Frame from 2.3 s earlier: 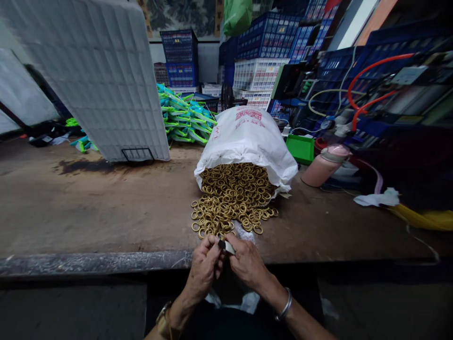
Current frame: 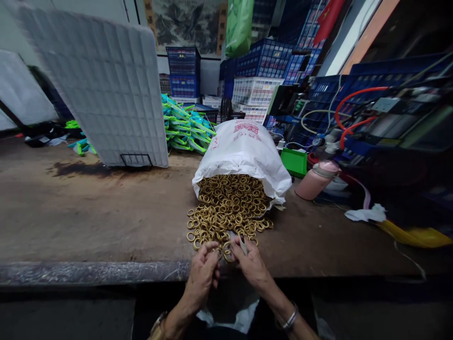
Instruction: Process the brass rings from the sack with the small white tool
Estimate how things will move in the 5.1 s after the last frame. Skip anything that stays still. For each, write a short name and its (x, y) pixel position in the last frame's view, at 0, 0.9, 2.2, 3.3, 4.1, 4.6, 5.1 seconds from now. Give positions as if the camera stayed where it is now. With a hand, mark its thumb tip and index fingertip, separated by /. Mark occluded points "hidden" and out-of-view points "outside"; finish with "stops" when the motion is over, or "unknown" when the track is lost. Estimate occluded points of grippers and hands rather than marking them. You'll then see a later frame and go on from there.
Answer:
small white tool with dark tip: (241, 245) (234, 248) (232, 257) (231, 254) (237, 249) (233, 257) (238, 253)
handful of brass rings: (214, 260) (211, 262) (222, 266) (202, 277) (210, 270) (214, 266) (218, 273)
left hand: (218, 249)/(219, 247) (224, 256)/(227, 261) (227, 251)/(224, 259) (207, 258)/(211, 254) (224, 266)/(226, 260) (222, 260)/(222, 272) (222, 261)/(222, 271)
right hand: (231, 242)/(231, 250) (223, 246)/(226, 256) (237, 263)/(228, 259) (233, 258)/(231, 252) (224, 259)/(225, 260) (222, 254)/(226, 267) (226, 252)/(226, 268)

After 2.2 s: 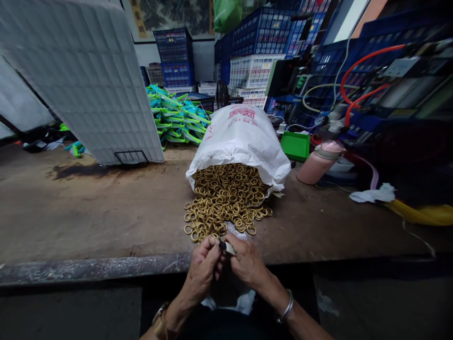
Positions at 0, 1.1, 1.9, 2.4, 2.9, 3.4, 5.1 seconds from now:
small white tool with dark tip: (228, 247) (228, 244) (232, 240) (229, 248) (233, 244) (226, 254) (228, 229)
handful of brass rings: (217, 258) (197, 269) (205, 262) (208, 258) (213, 264) (214, 264) hidden
left hand: (221, 243)/(219, 250) (201, 251)/(206, 246) (218, 257)/(221, 252) (217, 252)/(217, 263) (216, 252)/(218, 262) (216, 251)/(214, 261) unknown
right hand: (233, 253)/(224, 250) (230, 247)/(229, 243) (219, 250)/(220, 252) (217, 246)/(222, 257) (222, 243)/(222, 259) (227, 259)/(222, 263) (231, 230)/(227, 232)

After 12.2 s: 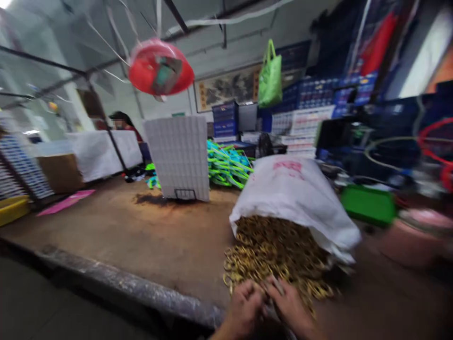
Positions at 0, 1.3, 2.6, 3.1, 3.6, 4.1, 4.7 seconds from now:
small white tool with dark tip: (277, 284) (267, 304) (268, 278) (277, 280) (274, 277) (296, 282) (287, 282)
handful of brass rings: hidden (260, 311) (247, 315) (241, 325) (241, 337) (260, 297) (267, 293)
left hand: (265, 293)/(268, 305) (266, 296)/(261, 307) (251, 290)/(252, 304) (251, 306)/(250, 304) (251, 312)/(249, 318) (268, 278)/(267, 277) (276, 285)/(278, 292)
right hand: (262, 282)/(265, 292) (276, 311)/(264, 305) (278, 285)/(269, 281) (282, 284)/(274, 278) (278, 281)/(275, 283) (283, 278)/(283, 284) (274, 275)/(278, 289)

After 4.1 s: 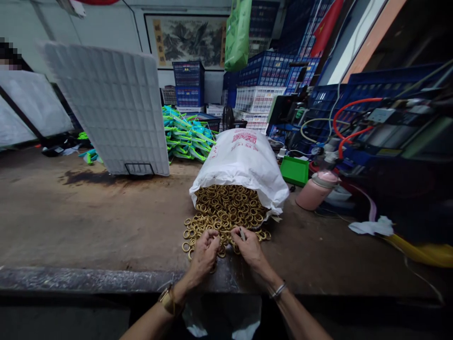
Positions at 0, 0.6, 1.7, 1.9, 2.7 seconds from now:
small white tool with dark tip: (242, 233) (235, 235) (222, 250) (221, 250) (221, 242)
handful of brass rings: (213, 253) (218, 249) (212, 261) (211, 261) (204, 262)
left hand: (221, 236)/(220, 235) (226, 241)/(228, 245) (215, 245)/(213, 250) (215, 246)/(213, 252) (208, 240)/(210, 248)
right hand: (232, 233)/(232, 237) (225, 233)/(228, 242) (230, 256)/(222, 255) (230, 256)/(221, 254) (213, 240)/(214, 254)

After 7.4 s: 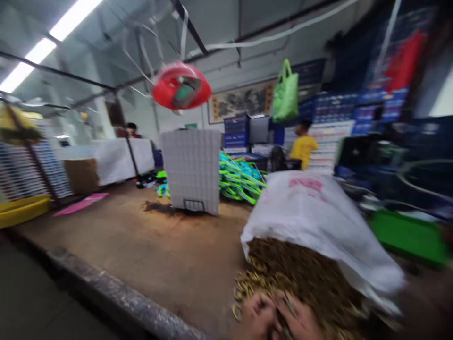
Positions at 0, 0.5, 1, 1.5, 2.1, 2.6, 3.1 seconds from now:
small white tool with dark tip: hidden (286, 311) (276, 320) (290, 304) (287, 318) stops

